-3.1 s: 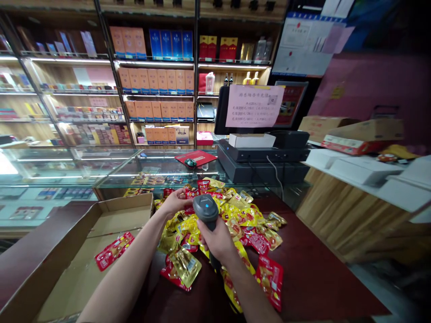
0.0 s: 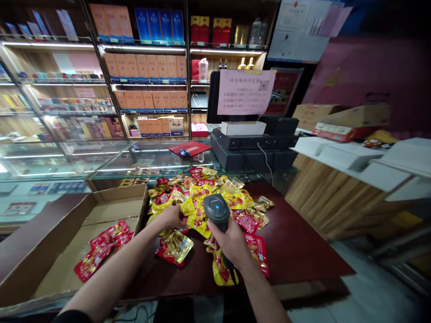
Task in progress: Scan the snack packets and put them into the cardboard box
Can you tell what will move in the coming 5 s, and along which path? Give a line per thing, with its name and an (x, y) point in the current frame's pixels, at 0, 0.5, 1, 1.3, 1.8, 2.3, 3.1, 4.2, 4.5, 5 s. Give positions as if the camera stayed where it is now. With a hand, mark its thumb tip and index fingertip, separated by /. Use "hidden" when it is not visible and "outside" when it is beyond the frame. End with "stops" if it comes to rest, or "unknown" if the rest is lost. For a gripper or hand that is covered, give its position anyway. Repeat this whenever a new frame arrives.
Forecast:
gray handheld barcode scanner: (218, 214) (211, 212) (206, 211) (192, 221) (184, 224) (185, 222) (185, 218) (227, 208) (229, 206) (216, 208)
red snack packet: hidden hidden (179, 194) (179, 194) (177, 192) (178, 191) (137, 190) hidden hidden hidden
red snack packet: (196, 173) (196, 173) (196, 173) (196, 173) (196, 173) (196, 173) (196, 173) (196, 174) (196, 173) (186, 176)
left hand: (185, 228)/(181, 217) (178, 214)/(176, 196) (176, 199)/(177, 192) (180, 199)/(177, 192) (180, 197)/(176, 189) (179, 196)/(177, 187) (142, 194)/(139, 186) (202, 185)/(198, 180) (200, 186)/(199, 179) (191, 184)/(187, 180)
right hand: (208, 221)/(211, 222) (202, 219)/(206, 221) (196, 219)/(200, 221) (183, 234)/(186, 233) (176, 234)/(178, 235) (177, 232)/(179, 230) (173, 229)/(179, 230) (217, 212)/(220, 218) (220, 210)/(223, 217) (206, 214)/(208, 217)

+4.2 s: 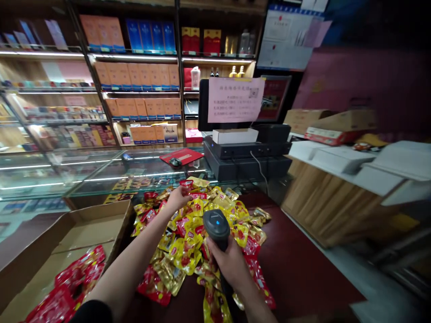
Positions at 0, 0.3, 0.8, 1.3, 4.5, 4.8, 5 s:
gray handheld barcode scanner: (218, 230) (220, 227) (205, 231) (183, 244) hidden (191, 240) (182, 250)
red snack packet: (186, 187) (187, 185) (174, 191) (172, 202) hidden hidden hidden
red snack packet: hidden hidden hidden hidden (179, 193) (169, 209) (165, 223)
left hand: (192, 199)/(189, 193) (191, 200)/(190, 191) (179, 200)/(175, 195) (176, 207)/(173, 206) (182, 191)/(179, 193) (170, 207)/(161, 208) (165, 222)/(157, 220)
right hand: (206, 236)/(210, 242) (210, 232)/(214, 240) (193, 240)/(197, 242) (170, 256)/(175, 255) unknown

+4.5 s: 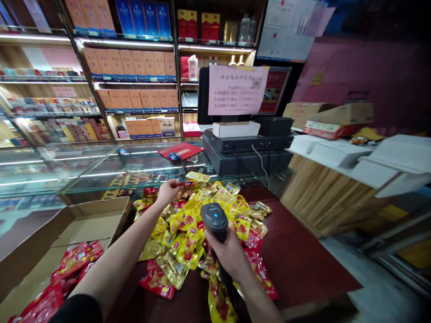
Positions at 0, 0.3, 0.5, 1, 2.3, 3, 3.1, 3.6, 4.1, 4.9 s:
gray handheld barcode scanner: hidden (195, 236) (186, 247) (183, 247) (171, 246) (188, 241) (191, 239) (193, 239) (192, 240) (181, 246)
red snack packet: (179, 188) (171, 206) (167, 220) (168, 225) (84, 215) hidden hidden hidden hidden hidden
red snack packet: hidden hidden hidden hidden hidden hidden hidden (151, 210) (152, 207) (162, 220)
left hand: (183, 187)/(180, 189) (171, 203)/(162, 205) (167, 218)/(158, 216) (169, 225)/(169, 218) (78, 215)/(89, 203) (151, 214)/(152, 212) (151, 217)/(152, 217) (156, 219)/(147, 219) (159, 213)/(152, 204) (169, 233)/(162, 229)

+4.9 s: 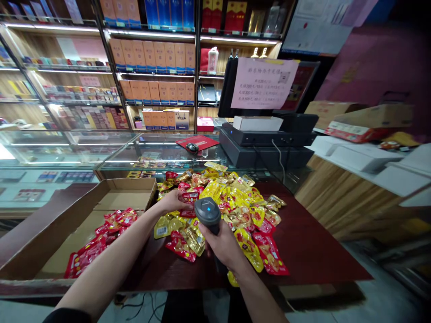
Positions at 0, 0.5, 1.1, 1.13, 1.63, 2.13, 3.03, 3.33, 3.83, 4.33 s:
gray handheld barcode scanner: (208, 217) (206, 216) (207, 215) (207, 215) (208, 211) (222, 189) (211, 182) (209, 182) (205, 186) (201, 191)
red snack packet: (189, 196) (189, 197) (190, 199) (190, 199) (183, 190) (122, 210) hidden hidden hidden hidden
red snack packet: hidden hidden hidden hidden hidden hidden (182, 186) (182, 174) (184, 185) (183, 190)
left hand: (193, 209)/(187, 205) (194, 210)/(189, 206) (194, 209)/(185, 206) (194, 209)/(185, 206) (189, 194)/(187, 189) unknown
right hand: (199, 224)/(200, 227) (197, 225)/(198, 228) (198, 224)/(199, 226) (198, 224)/(199, 226) (198, 220)/(202, 221) (214, 196)/(216, 206) (206, 190)/(210, 193) (205, 189)/(208, 193) (201, 192)/(204, 198) (196, 197)/(197, 202)

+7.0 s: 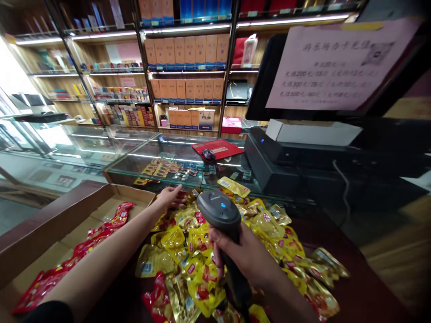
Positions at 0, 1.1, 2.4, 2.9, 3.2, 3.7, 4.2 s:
gray handheld barcode scanner: (221, 217) (195, 250) (197, 250) (194, 251) (194, 253) (228, 240) (251, 230)
red snack packet: hidden (180, 202) (180, 196) (113, 198) (150, 212) stops
left hand: (186, 186)/(183, 192) (180, 207)/(179, 207) (180, 205)/(179, 201) (106, 213)/(110, 205) (111, 234)/(115, 224) (165, 236)/(170, 224) (204, 218)/(208, 220)
right hand: (208, 230)/(211, 236) (180, 271)/(191, 265) (184, 268)/(192, 264) (180, 272)/(191, 270) (181, 272)/(192, 270) (210, 260)/(220, 263) (235, 244)/(240, 254)

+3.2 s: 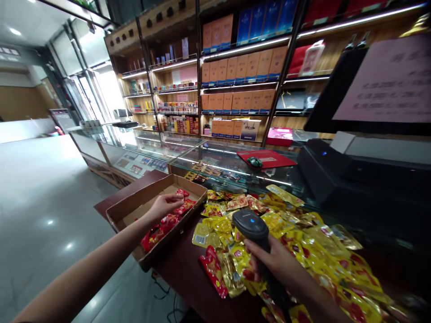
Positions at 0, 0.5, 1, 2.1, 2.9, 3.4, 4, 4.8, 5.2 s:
gray handheld barcode scanner: (252, 231) (289, 223) (314, 220) (301, 219) (292, 219) (287, 219) (291, 219) (281, 222) (282, 222)
red snack packet: hidden hidden (263, 211) (256, 197) (255, 212) (269, 238) (265, 238) (259, 211) (260, 212)
left hand: (187, 204)/(185, 200) (218, 220)/(220, 213) (255, 214)/(258, 217) (251, 199)/(249, 195) (253, 198)/(258, 206) (267, 215)/(260, 217) (254, 247)/(249, 234) (261, 219)/(255, 213) (263, 219)/(255, 215)
right hand: (243, 239)/(247, 246) (274, 231)/(279, 241) (297, 225)/(299, 239) (289, 222)/(291, 232) (279, 225)/(284, 232) (275, 224)/(279, 233) (279, 224)/(281, 233) (271, 227)/(272, 233) (271, 226)/(273, 233)

